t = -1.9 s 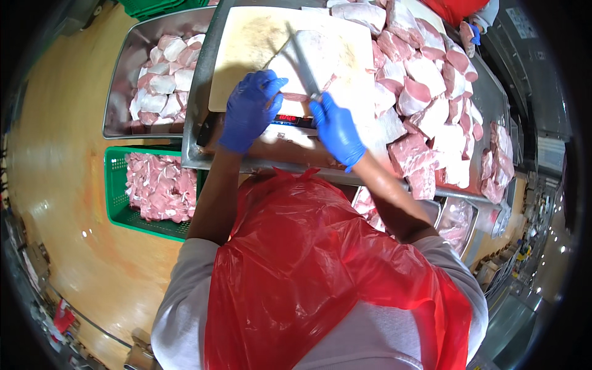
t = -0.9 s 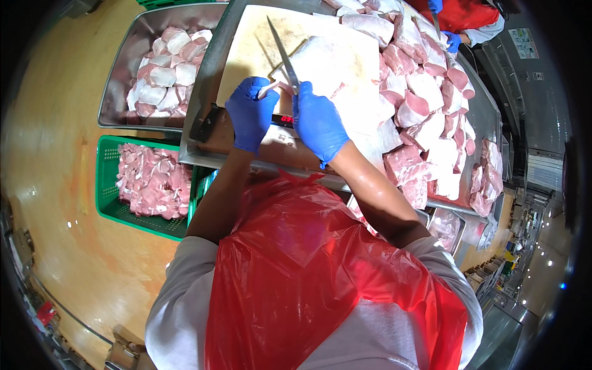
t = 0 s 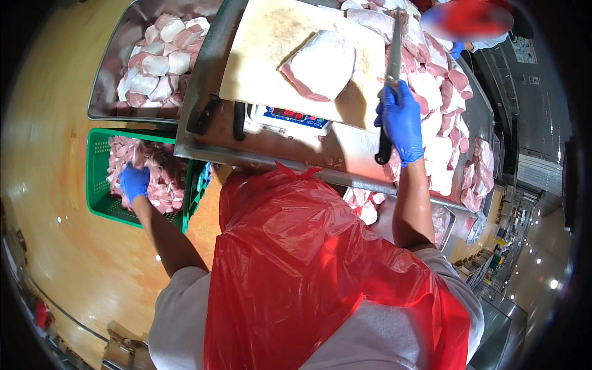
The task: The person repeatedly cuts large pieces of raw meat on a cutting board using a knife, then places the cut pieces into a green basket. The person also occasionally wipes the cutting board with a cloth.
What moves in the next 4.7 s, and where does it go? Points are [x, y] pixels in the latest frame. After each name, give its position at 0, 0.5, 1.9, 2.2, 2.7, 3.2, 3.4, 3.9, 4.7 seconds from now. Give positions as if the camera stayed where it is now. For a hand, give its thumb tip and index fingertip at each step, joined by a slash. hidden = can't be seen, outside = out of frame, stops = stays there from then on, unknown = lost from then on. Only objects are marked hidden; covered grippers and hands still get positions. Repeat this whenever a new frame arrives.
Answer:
black-handled butcher knife: [392, 79] [363, 42] [304, 101] [359, 146] [380, 104] [359, 87] [405, 70] [302, 57] [306, 72]
pork loin piece with white fat cap: [320, 66] [320, 61] [323, 65] [323, 65] [323, 65] [329, 68] [334, 67] stops
thin meat trimming: hidden hidden [275, 86] [187, 113] hidden hidden hidden hidden hidden
left hand: [140, 166]/[128, 161] [290, 81]/[303, 58] [273, 89]/[265, 77] [186, 115]/[180, 114] [275, 19]/[276, 2] [311, 38]/[307, 34] [267, 91]/[269, 87] [274, 89]/[275, 79] [294, 109]/[296, 104]
right hand: [384, 89]/[383, 90] [358, 40]/[350, 45] [313, 121]/[317, 111] [368, 160]/[369, 157] [373, 104]/[363, 102] [358, 83]/[347, 83] [402, 67]/[392, 65] [303, 73]/[311, 70] [317, 88]/[319, 78]

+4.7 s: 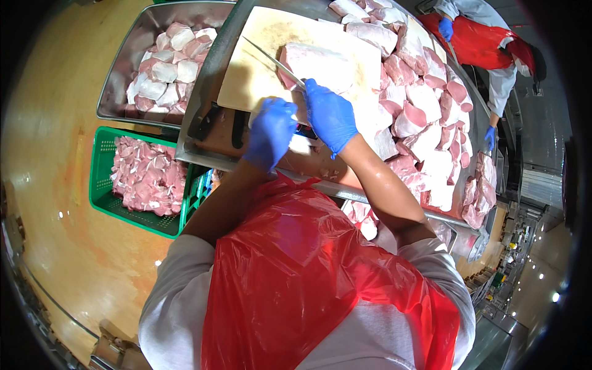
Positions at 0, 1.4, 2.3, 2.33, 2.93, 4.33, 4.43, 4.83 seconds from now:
black-handled butcher knife: [298, 82] [375, 123] [370, 77] [366, 82] [357, 147] [370, 107] [364, 95] [399, 134]
left hand: [288, 119]/[289, 114] [153, 174]/[146, 162] [276, 89]/[278, 68] [281, 98]/[284, 78] [253, 105]/[255, 97] [254, 137]/[258, 121] [306, 137]/[320, 127] [182, 167]/[178, 155]
right hand: [308, 98]/[311, 89] [372, 135]/[374, 138] [364, 85]/[365, 86] [354, 94]/[357, 95] [366, 158]/[368, 153] [363, 120]/[363, 124] [360, 108]/[360, 111] [391, 138]/[385, 139]

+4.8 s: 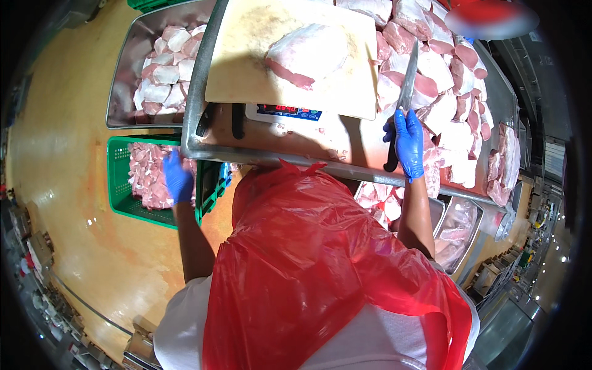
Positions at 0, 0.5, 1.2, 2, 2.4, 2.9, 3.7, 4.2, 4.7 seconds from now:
black-handled butcher knife: [403, 104] [290, 25] [422, 181] [425, 172] [418, 136] [403, 99] [288, 66] [362, 113] [341, 110]
pork loin piece with white fat cap: [306, 55] [226, 29] hidden hidden hidden hidden hidden hidden hidden
pork loin piece with purplish membrane: hidden hidden [429, 96] [412, 115] [298, 58] [316, 54] [314, 49] stops
pink meat trimming: hidden hidden hidden hidden hidden hidden [282, 73] [271, 77] [281, 84]
left hand: [188, 165]/[183, 155] [170, 125]/[167, 113] [412, 98]/[429, 74] [407, 88]/[409, 84] [289, 24]/[289, 20] [314, 73]/[329, 55] [278, 77]/[276, 72] [263, 80]/[258, 76] [265, 89]/[260, 87]
right hand: [395, 109]/[389, 111] [298, 3]/outside [416, 181]/[408, 177] [422, 172]/[414, 169] [413, 139]/[404, 139] [396, 106]/[387, 106] [307, 91]/[308, 83] [373, 138]/[372, 120] [358, 127]/[357, 115]

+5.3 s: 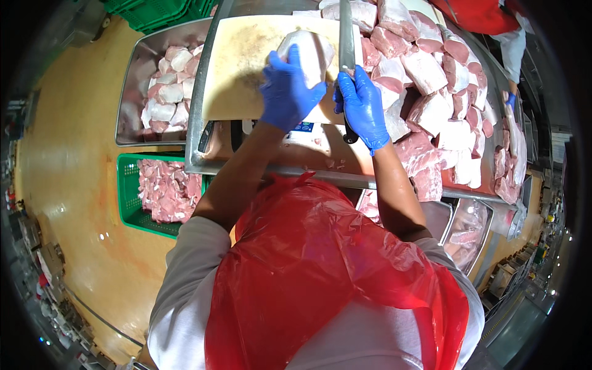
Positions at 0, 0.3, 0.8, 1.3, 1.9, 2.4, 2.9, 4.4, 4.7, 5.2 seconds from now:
black-handled butcher knife: [347, 65] [369, 100] [282, 75] [367, 120] [325, 110] [292, 97] [373, 77] [349, 116] [267, 98] [377, 100]
pork loin piece with purplish membrane: [304, 57] [293, 60] stops
long pink meat strip: hidden hidden hidden hidden [258, 94] [227, 126] hidden hidden hidden hidden
left hand: [308, 83]/[287, 51] [269, 86]/[281, 51] [261, 113]/[259, 104] [270, 96]/[253, 83] [262, 98]/[246, 93] [206, 132]/[202, 122] [238, 91]/[222, 69] [246, 116]/[242, 121] [246, 120]/[243, 119] [164, 173]/[156, 165]
right hand: [340, 80]/[340, 81] [365, 115]/[367, 115] [291, 87]/[297, 82] [374, 136]/[375, 128] [340, 123]/[336, 112] [312, 113]/[312, 103] [369, 94]/[370, 93] [366, 124]/[363, 115] [296, 113]/[292, 103] [378, 118]/[380, 115]

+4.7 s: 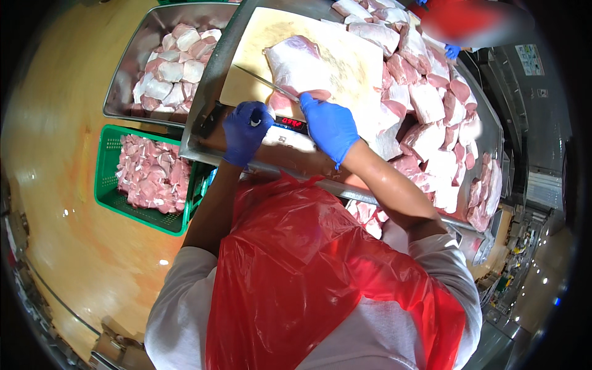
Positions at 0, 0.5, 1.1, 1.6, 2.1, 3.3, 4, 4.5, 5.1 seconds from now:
black-handled butcher knife: [291, 96] [388, 122] [364, 109] [298, 76] [373, 119] [348, 110] [352, 89] [378, 111] [409, 214]
pork loin piece with purplish membrane: [299, 67] [299, 67] [325, 75] [316, 72] [316, 72] [316, 72] [315, 72] [192, 49] hidden
left hand: [266, 113]/[263, 111] [157, 152]/[149, 142] [304, 86]/[318, 51] [298, 97]/[292, 101] [286, 100]/[281, 96] [164, 147]/[160, 132] [284, 60]/[294, 50] [201, 64]/[190, 49] [398, 189]/[403, 151]
right hand: [316, 117]/[314, 107] [386, 138]/[388, 136] [363, 123]/[367, 123] [309, 94]/[314, 87] [377, 133]/[380, 128] [343, 126]/[346, 126] [348, 90]/[340, 94] [371, 120]/[362, 108] [409, 212]/[404, 206]

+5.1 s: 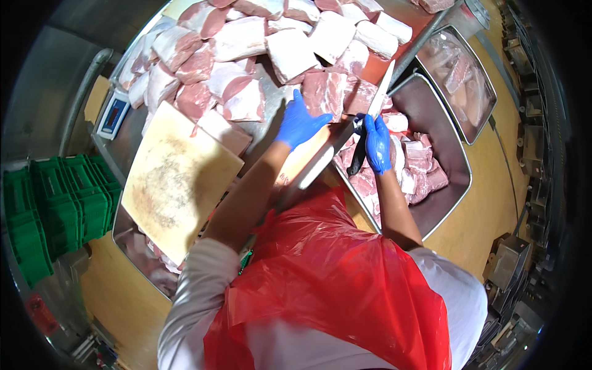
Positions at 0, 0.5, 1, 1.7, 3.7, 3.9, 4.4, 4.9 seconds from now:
black-handled butcher knife: [372, 115] [375, 131] [313, 122] [196, 168] [168, 149] [197, 181] [223, 205] [166, 200]
rectangular pork loin piece: [324, 94] [324, 90] [253, 142] [161, 195] [157, 207] stops
left hand: [331, 119]/[293, 89] [335, 103]/[297, 85] [254, 165]/[250, 154] [174, 228]/[166, 226] [170, 217]/[164, 212] [172, 223]/[162, 218] [159, 227]/[152, 228] [165, 209]/[163, 210]
right hand: [368, 115]/[360, 115] [376, 133]/[367, 130] [313, 111]/[290, 112] [205, 179]/[213, 171] [174, 160]/[179, 163] [199, 191]/[205, 187] [240, 212]/[236, 203] [177, 208]/[181, 199]

